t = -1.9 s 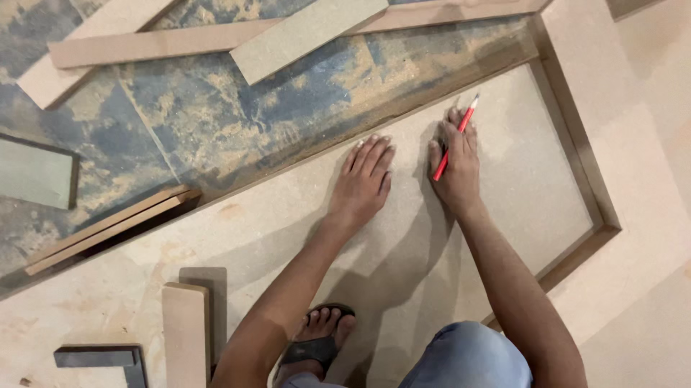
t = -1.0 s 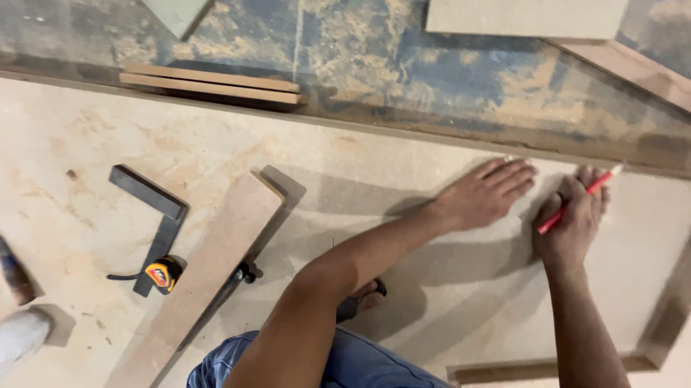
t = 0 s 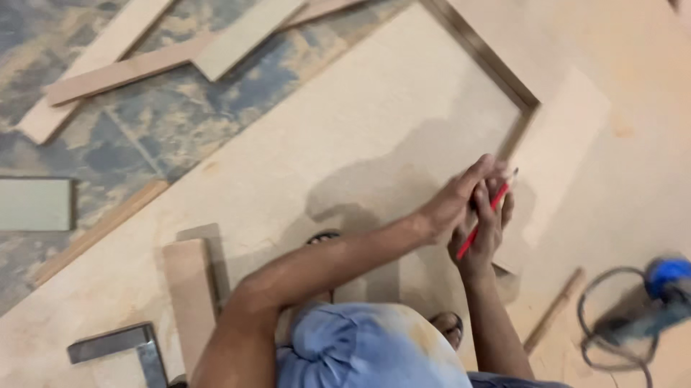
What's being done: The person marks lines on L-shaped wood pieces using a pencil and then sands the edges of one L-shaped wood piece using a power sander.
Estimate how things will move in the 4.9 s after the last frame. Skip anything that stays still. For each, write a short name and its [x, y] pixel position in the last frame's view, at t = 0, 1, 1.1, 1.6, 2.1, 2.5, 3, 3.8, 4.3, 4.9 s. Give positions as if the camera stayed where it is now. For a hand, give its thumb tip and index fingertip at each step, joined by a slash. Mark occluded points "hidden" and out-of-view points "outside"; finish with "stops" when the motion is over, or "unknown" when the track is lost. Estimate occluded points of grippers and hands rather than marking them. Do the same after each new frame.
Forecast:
red pencil: [486, 213] [507, 244] [505, 266] [482, 382] outside outside [442, 361] [330, 382] outside [263, 378]
left hand: [481, 160]/[505, 170] [449, 185]/[459, 188] [506, 220]/[509, 217] [560, 387]/[547, 372] outside [471, 382]/outside [457, 358]/[462, 354] [420, 357]/[438, 365] [396, 350]/[413, 359] [557, 323]/[579, 338]
right hand: [461, 220]/[481, 193] [451, 217]/[478, 208] [458, 236]/[492, 232] [476, 370]/[497, 381] [449, 387]/outside [443, 383]/outside [449, 355]/[451, 360] [339, 374]/[334, 375] [315, 382]/[312, 385] [276, 372]/[272, 375]

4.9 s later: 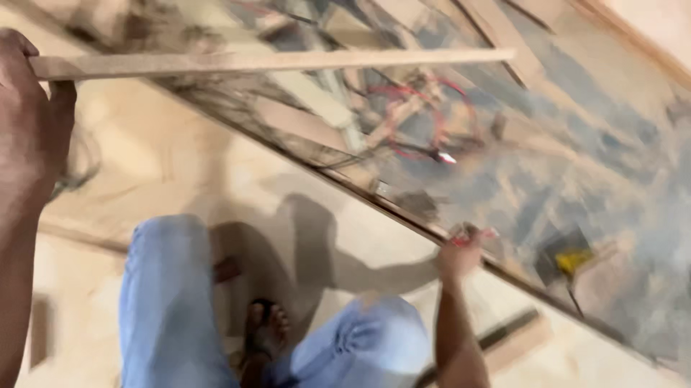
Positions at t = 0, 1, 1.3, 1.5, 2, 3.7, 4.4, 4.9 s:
red pencil: [473, 236] outside [199, 108] [208, 159] [191, 179] [178, 182] [177, 187] [185, 183]
long straight MDF plank: [265, 61] outside outside outside outside outside outside outside
left hand: [92, 94]/[59, 57] outside unknown
right hand: [463, 224]/[471, 222] [191, 38]/[165, 3] [212, 161]/[212, 139] [198, 188]/[199, 173] [186, 208]/[186, 195] [176, 213]/[177, 200] [176, 216]/[172, 205] [184, 212]/[182, 201]

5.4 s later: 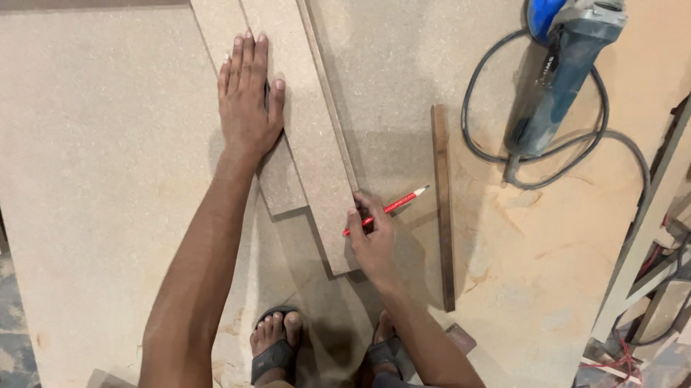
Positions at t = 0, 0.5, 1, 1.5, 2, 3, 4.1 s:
red pencil: [385, 210] [433, 204] [374, 133] [372, 167] [352, 71] [324, 4] [389, 125]
long straight MDF plank: [300, 102] [301, 106] [296, 93] [296, 93] [297, 83] [295, 87] [302, 102]
left hand: [279, 80]/[262, 40] [304, 96]/[270, 27] [323, 146]/[296, 43] [324, 145]/[295, 42] [326, 149]/[298, 48] [324, 150]/[299, 48] [327, 158]/[303, 59]
right hand: [352, 210]/[352, 196] [404, 205]/[411, 176] [370, 130]/[363, 124] [362, 168]/[351, 162] [338, 66]/[337, 75] outside [409, 110]/[387, 100]

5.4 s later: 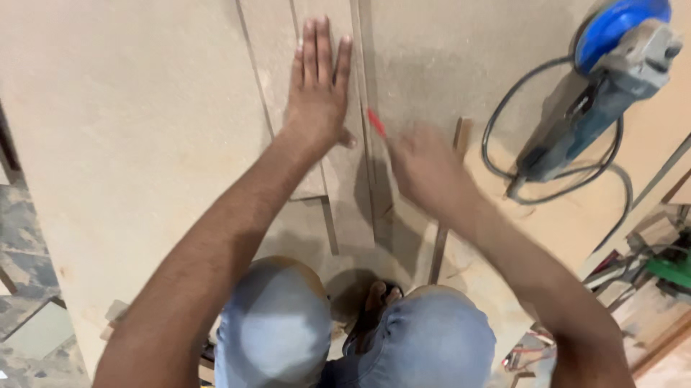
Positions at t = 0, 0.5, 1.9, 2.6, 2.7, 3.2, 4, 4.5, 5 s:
red pencil: [380, 127] [430, 190] [512, 217] [440, 187] [439, 178] [424, 162] [424, 159] [468, 189] [467, 177]
long straight MDF plank: [333, 86] [350, 113] [534, 80] [422, 68] [420, 71] [419, 69] [418, 75] [419, 84] [423, 86]
L-shaped MDF piece: [270, 38] [270, 38] outside [462, 80] stops
left hand: [349, 145]/[342, 38] [363, 137]/[350, 34] [413, 52]/[357, 3] [405, 24]/outside [405, 26]/outside [404, 27]/outside [399, 33]/outside [390, 43]/[383, 10] [389, 44]/[379, 16]
right hand: [405, 161]/[396, 149] [443, 225]/[439, 208] [451, 218]/[509, 196] [397, 207]/[454, 176] [398, 205]/[453, 174] [397, 185]/[445, 153] [399, 186]/[446, 152] [437, 189]/[464, 178] [446, 187]/[453, 173]

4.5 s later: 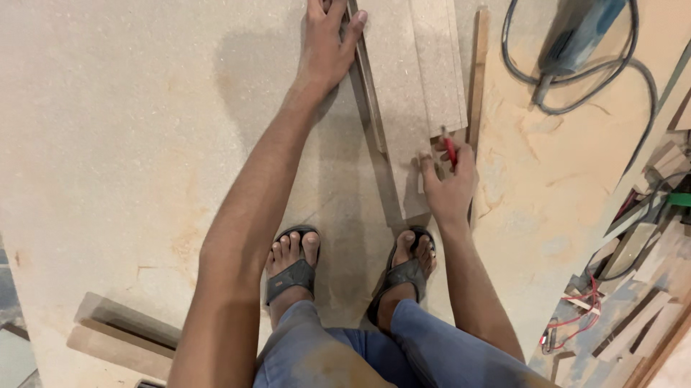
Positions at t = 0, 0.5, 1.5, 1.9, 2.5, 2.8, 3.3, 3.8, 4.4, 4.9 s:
red pencil: [449, 149] [446, 141] [443, 141] [431, 145] [428, 145] [428, 146] [428, 146] [428, 146] [429, 145] [391, 86]
left hand: [362, 16]/outside [361, 19]/outside [357, 17]/[348, 10] [358, 18]/[349, 9] [356, 22]/outside [356, 23]/outside [355, 25]/[346, 3] [355, 25]/[344, 3] [356, 25]/[345, 6] [382, 79]/[388, 72]
right hand: [420, 152]/[444, 139] [428, 153]/[432, 141] [425, 153]/[428, 144] [425, 151]/[430, 143] [423, 154]/[429, 143] [423, 154]/[429, 143] [423, 155]/[429, 144] [422, 154]/[429, 144] [423, 157]/[430, 145] [403, 127]/[402, 97]

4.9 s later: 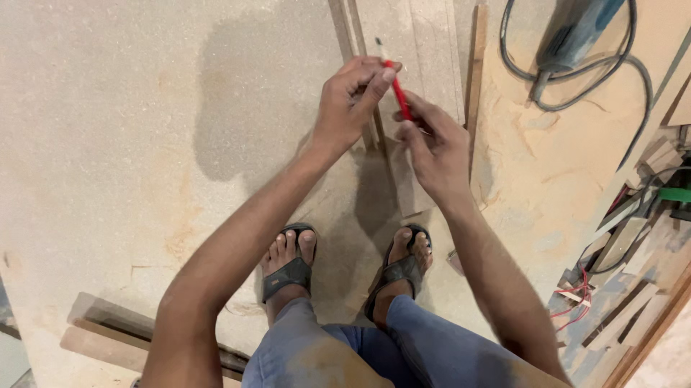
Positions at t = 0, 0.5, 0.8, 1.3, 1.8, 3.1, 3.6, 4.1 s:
red pencil: [394, 83] [329, 51] [342, 39] hidden hidden hidden hidden [341, 163]
long straight MDF plank: [391, 45] [393, 54] [387, 47] [387, 28] [393, 41] [391, 30] [395, 54] [403, 55]
left hand: [385, 76]/[391, 69] [325, 58]/[332, 57] [347, 44]/[353, 20] outside [350, 28]/[355, 20] unknown
right hand: [406, 125]/[405, 94] [401, 68]/[375, 5] [400, 76]/[376, 6] [397, 74]/[373, 5] [389, 69]/[375, 2] [398, 70]/[379, 1] [397, 61]/[380, 1] [372, 138]/[356, 110]

